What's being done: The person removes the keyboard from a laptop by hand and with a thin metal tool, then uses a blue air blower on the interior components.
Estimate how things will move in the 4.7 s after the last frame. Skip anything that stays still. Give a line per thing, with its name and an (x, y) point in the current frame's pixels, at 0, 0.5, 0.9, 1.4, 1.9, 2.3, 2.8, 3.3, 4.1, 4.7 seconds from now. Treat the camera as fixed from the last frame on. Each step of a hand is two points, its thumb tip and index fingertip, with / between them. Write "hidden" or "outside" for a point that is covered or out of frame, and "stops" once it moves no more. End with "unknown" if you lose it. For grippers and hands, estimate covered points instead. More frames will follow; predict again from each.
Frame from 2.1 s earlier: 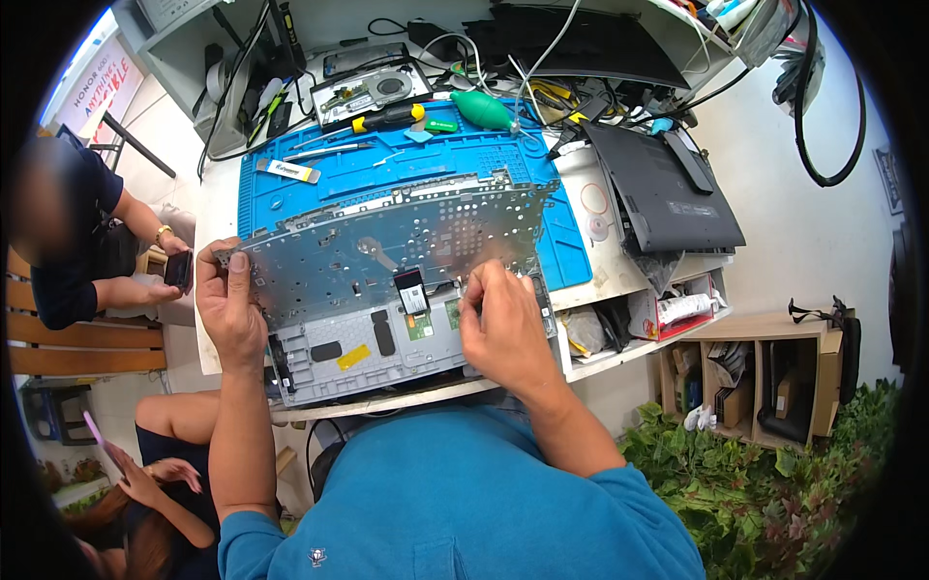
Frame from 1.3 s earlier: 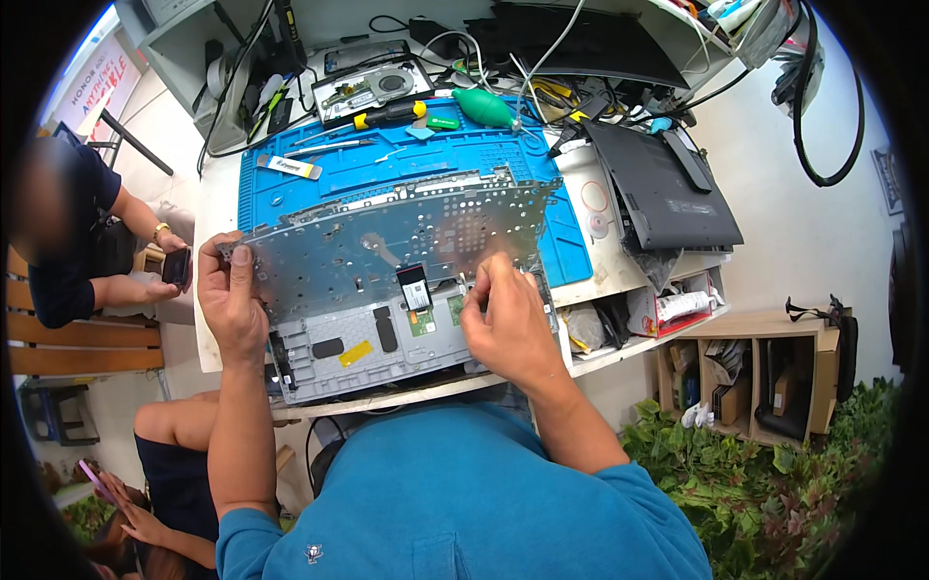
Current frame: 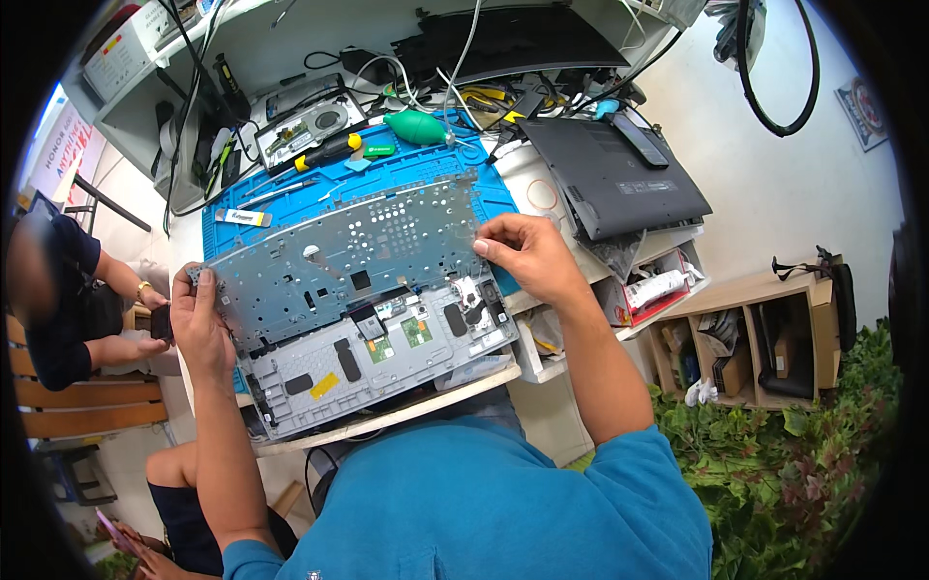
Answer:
perforated metal keyboard backplate: (345, 258) (345, 255) (340, 263) (360, 296) (346, 291) (314, 227) (478, 189) (614, 217) (622, 210) (602, 217)
left hand: (203, 274)/(202, 264) (197, 264)/(196, 254) (177, 292)/(174, 277) (182, 370)/(165, 362) (188, 355)/(169, 350) (158, 316)/(153, 304) (338, 336)/(327, 356) (556, 362)/(592, 345) (337, 341)/(317, 288) (173, 255)/(252, 211)
right hand: (477, 245)/(478, 243) (479, 266)/(473, 239) (481, 277)/(481, 240) (480, 276)/(496, 234) (481, 279)/(498, 238) (484, 277)/(491, 244) (591, 200)/(508, 167) (629, 205)/(614, 203) (653, 190)/(653, 185) (638, 210)/(649, 196)

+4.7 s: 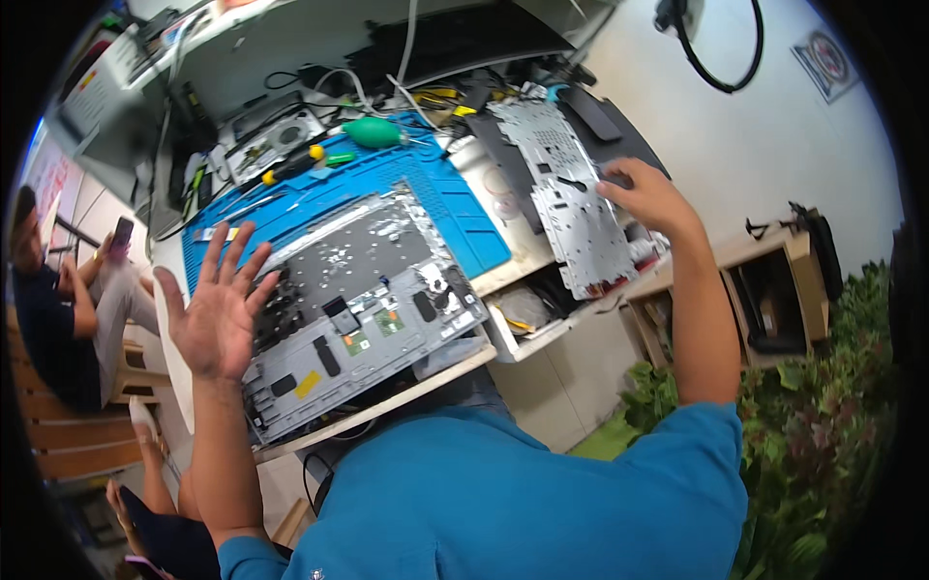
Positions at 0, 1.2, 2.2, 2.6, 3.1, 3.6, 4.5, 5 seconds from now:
gray, blue and yellow cloth: (521, 309) (525, 303) (556, 276) (534, 220) (561, 212) (572, 209) (491, 313) (507, 316)
left hand: (158, 266)/(230, 222) (151, 276)/(234, 217) (428, 204)/(508, 226) (533, 241)/(540, 235) (534, 205)/(565, 200) (531, 291)/(541, 257) (368, 322)/(385, 281) (361, 346)/(378, 298)
right hand: (600, 188)/(612, 174) (544, 297)/(551, 287) (563, 319)/(571, 252) (563, 243)/(550, 203) (601, 198)/(554, 192) (611, 199)/(563, 187) (485, 340)/(499, 298) (517, 339)/(506, 306)

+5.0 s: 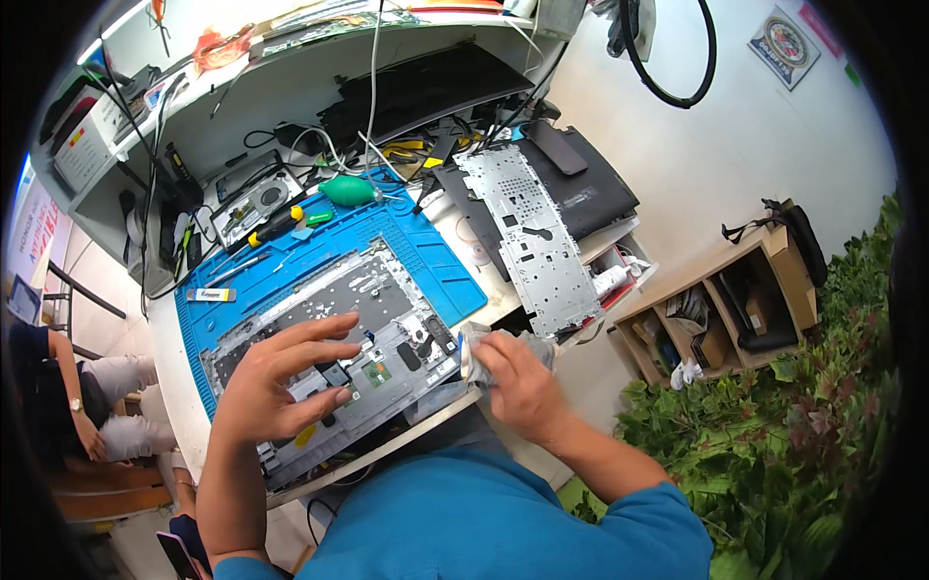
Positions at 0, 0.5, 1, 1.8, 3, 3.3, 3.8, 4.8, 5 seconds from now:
gray, blue and yellow cloth: (482, 357) (485, 357) (506, 366) stops
light blue squeeze bottle: (514, 133) (514, 133) (514, 133) (514, 133) (519, 120) (539, 101) (526, 123) (188, 238) (198, 256)
left hand: (347, 399)/(356, 355) (344, 420)/(352, 370) (296, 449)/(289, 394) (257, 447)/(241, 398) (260, 446)/(243, 398) (255, 438)/(239, 391) (256, 398)/(244, 345) (133, 271)/(167, 244) (128, 297)/(157, 255)
right hand: (495, 376)/(479, 347) (480, 376)/(483, 339) (549, 203)/(537, 188) (521, 134)/(526, 124) (530, 112)/(539, 112) (550, 96)/(560, 100) (551, 115)/(564, 116) (209, 258)/(207, 220) (233, 247)/(215, 228)

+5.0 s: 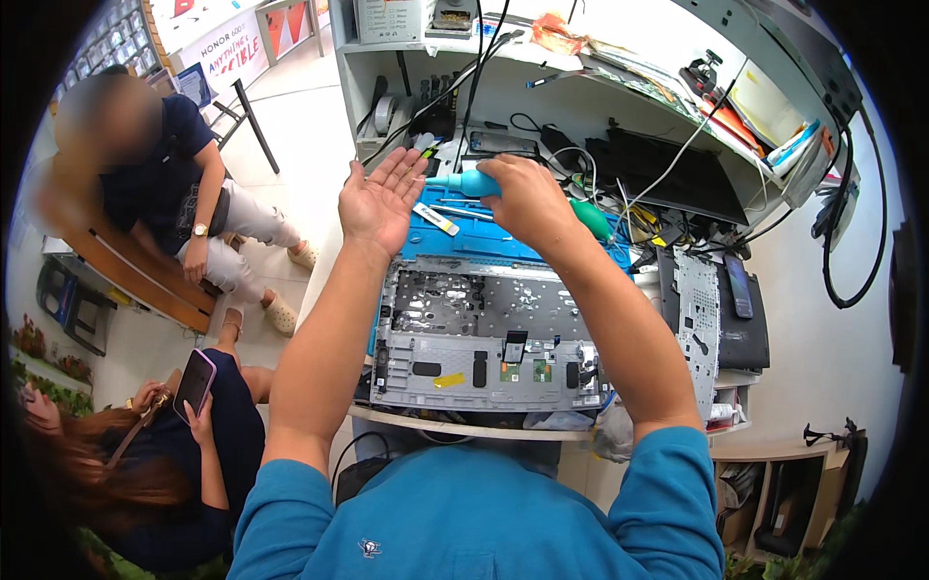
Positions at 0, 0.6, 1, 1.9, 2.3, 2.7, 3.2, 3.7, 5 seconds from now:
light blue squeeze bottle: (473, 183) (451, 175) (465, 170) (481, 180) (386, 176) (363, 175) (370, 177) (380, 180) (380, 180)
left hand: (354, 160)/(404, 150) (367, 178)/(401, 160) (368, 178)/(402, 162) (349, 183)/(381, 164) (295, 198)/(323, 174) (294, 206)/(323, 182) (345, 158)/(386, 131) (583, 148)/(579, 113) (531, 218)/(534, 181)
right hand: (492, 197)/(484, 171) (473, 161)/(477, 165) (488, 150)/(494, 160) (501, 183)/(497, 166) (375, 202)/(391, 177) (356, 202)/(373, 175) (432, 129)/(395, 155) (607, 115)/(512, 86) (530, 326)/(530, 291)

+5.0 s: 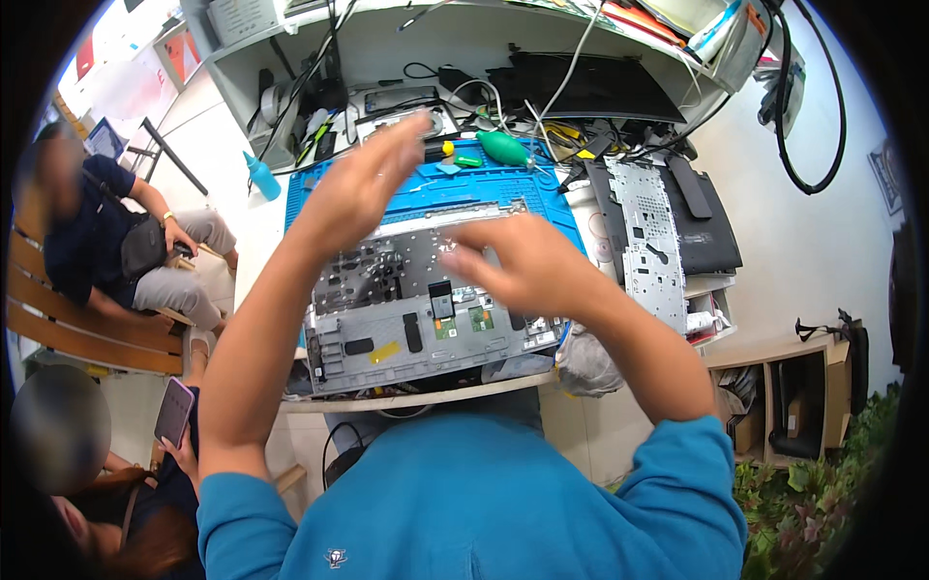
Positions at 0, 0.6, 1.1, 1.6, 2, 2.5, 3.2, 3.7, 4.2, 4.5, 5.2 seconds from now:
silver laptop top case with keyboard: (421, 297) (426, 303) (426, 294) (441, 228) (422, 169) (415, 158) (421, 206) (425, 223) (424, 232) (425, 234) (426, 240)
left hand: (410, 157)/(416, 119) (470, 270)/(483, 248) (475, 257)/(479, 239) (420, 245)/(472, 208) (396, 156)/(436, 124) (399, 125)/(415, 93) (374, 146)/(394, 127) (375, 174)/(394, 151) (374, 182)/(392, 159) (375, 188)/(392, 162) (375, 195)/(391, 168)
right hand: (439, 275)/(439, 237) (496, 371)/(495, 361) (504, 364)/(504, 355) (531, 224)/(527, 206) (580, 184)/(597, 152) (517, 213)/(526, 200) (525, 213)/(526, 181) (522, 215)/(524, 190) (521, 219)/(522, 194) (517, 223)/(519, 194) (517, 214)/(526, 193)

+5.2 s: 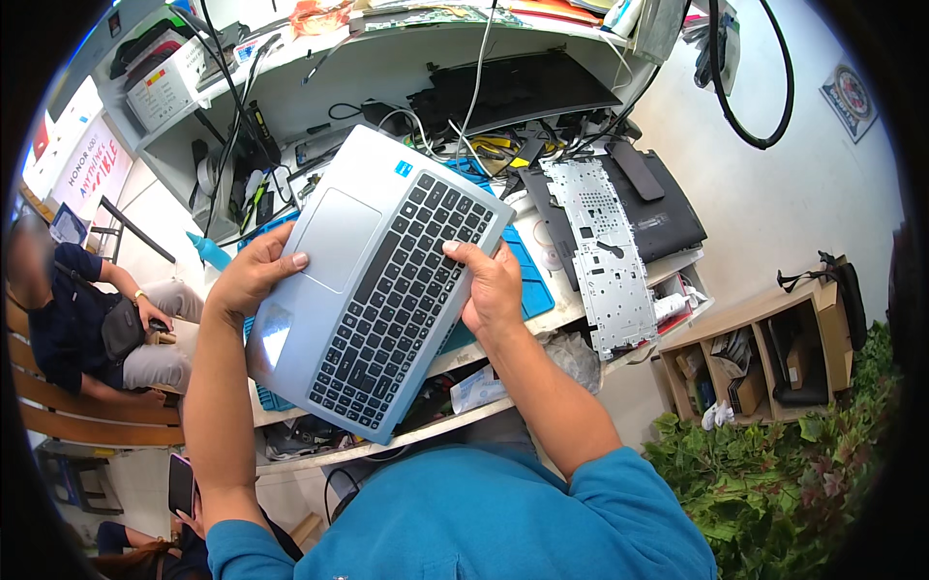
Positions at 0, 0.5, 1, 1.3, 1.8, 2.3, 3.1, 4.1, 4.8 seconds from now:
silver laptop top case with keyboard: (374, 284) (375, 291) (373, 288) (373, 285) (373, 285) (373, 286) (373, 285) (368, 283) (371, 249)
left hand: (308, 259)/(323, 225) (312, 264)/(323, 232) (313, 267)/(323, 233) (310, 265)/(320, 232) (308, 264)/(321, 238) (309, 268)/(320, 232) (311, 271)/(319, 240) (301, 267)/(312, 237) (287, 260)/(294, 225)
right hand: (450, 246)/(456, 221) (454, 243)/(455, 222) (453, 246)/(451, 224) (454, 244)/(454, 219) (453, 243)/(454, 215) (455, 241)/(452, 213) (452, 240)/(453, 211) (452, 248)/(449, 209) (463, 230)/(461, 195)

